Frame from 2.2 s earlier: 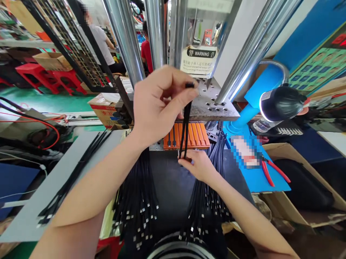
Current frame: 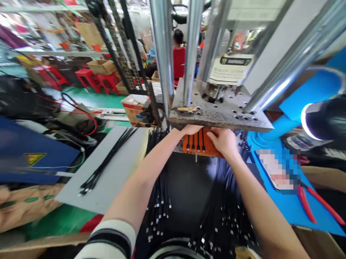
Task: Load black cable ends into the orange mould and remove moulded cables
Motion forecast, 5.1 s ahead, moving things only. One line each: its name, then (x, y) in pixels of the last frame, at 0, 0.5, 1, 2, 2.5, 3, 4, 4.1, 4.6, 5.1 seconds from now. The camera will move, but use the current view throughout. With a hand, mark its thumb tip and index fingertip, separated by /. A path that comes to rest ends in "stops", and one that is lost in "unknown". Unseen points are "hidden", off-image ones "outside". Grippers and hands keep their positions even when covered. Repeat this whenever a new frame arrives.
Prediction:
flat black cable: hidden hidden (174, 160) (233, 135) (197, 134) (213, 141) (210, 139) stops
flat black cable: hidden hidden (242, 176) (234, 141) (217, 149) hidden (214, 140) stops
flat black cable: hidden hidden hidden hidden hidden hidden hidden hidden (204, 135) (239, 142)
flat black cable: hidden hidden hidden hidden hidden hidden hidden hidden (228, 168) (244, 143)
left hand: (207, 122)/(204, 119) (163, 134)/(161, 136) (192, 142)/(190, 141) (232, 147)/(230, 138) (214, 152)/(216, 141) (220, 121)/(217, 117) (159, 126)/(156, 128) (157, 123)/(155, 125) (212, 137)/(209, 138) (276, 122)/(256, 127)
right hand: (209, 133)/(211, 134) (238, 159)/(241, 164) (244, 157)/(245, 161) (213, 131)/(216, 137) (215, 131)/(212, 131) (215, 134)/(214, 134) unknown

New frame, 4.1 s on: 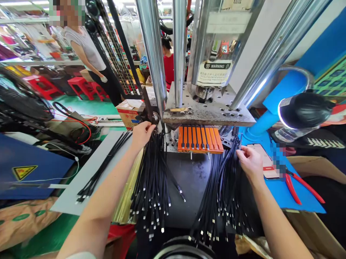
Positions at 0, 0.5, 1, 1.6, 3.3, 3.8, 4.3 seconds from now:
flat black cable: hidden (197, 129) (229, 134) (216, 132) (212, 140) stops
flat black cable: hidden (219, 158) (231, 135) (228, 142) (217, 140) stops
left hand: (153, 126)/(151, 128) (200, 131)/(198, 132) (249, 114)/(235, 120) (212, 154)/(218, 147) unknown
right hand: (237, 150)/(236, 149) (212, 154)/(206, 154) (211, 160)/(215, 166) (213, 131)/(218, 136) (243, 229)/(244, 225) (242, 229)/(244, 224) (279, 200)/(279, 198)

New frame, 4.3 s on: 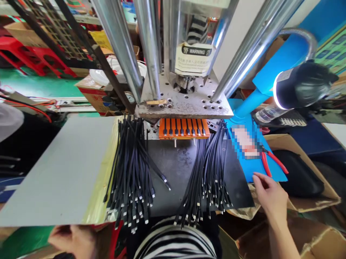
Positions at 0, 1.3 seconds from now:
left hand: (93, 215)/(75, 210) (123, 125)/(119, 129)
right hand: (255, 176)/(253, 174) (205, 162)/(200, 163)

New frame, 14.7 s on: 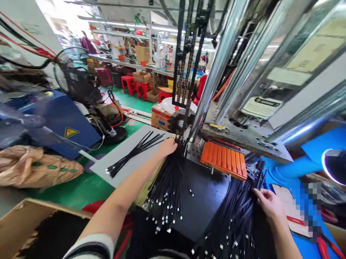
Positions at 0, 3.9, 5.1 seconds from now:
pair of flat black cables: hidden (172, 158) (222, 144)
left hand: (176, 144)/(174, 145) (172, 138)/(172, 144) (245, 126)/(242, 128)
right hand: (252, 185)/(261, 196) (168, 174)/(172, 173) (205, 165)/(207, 171)

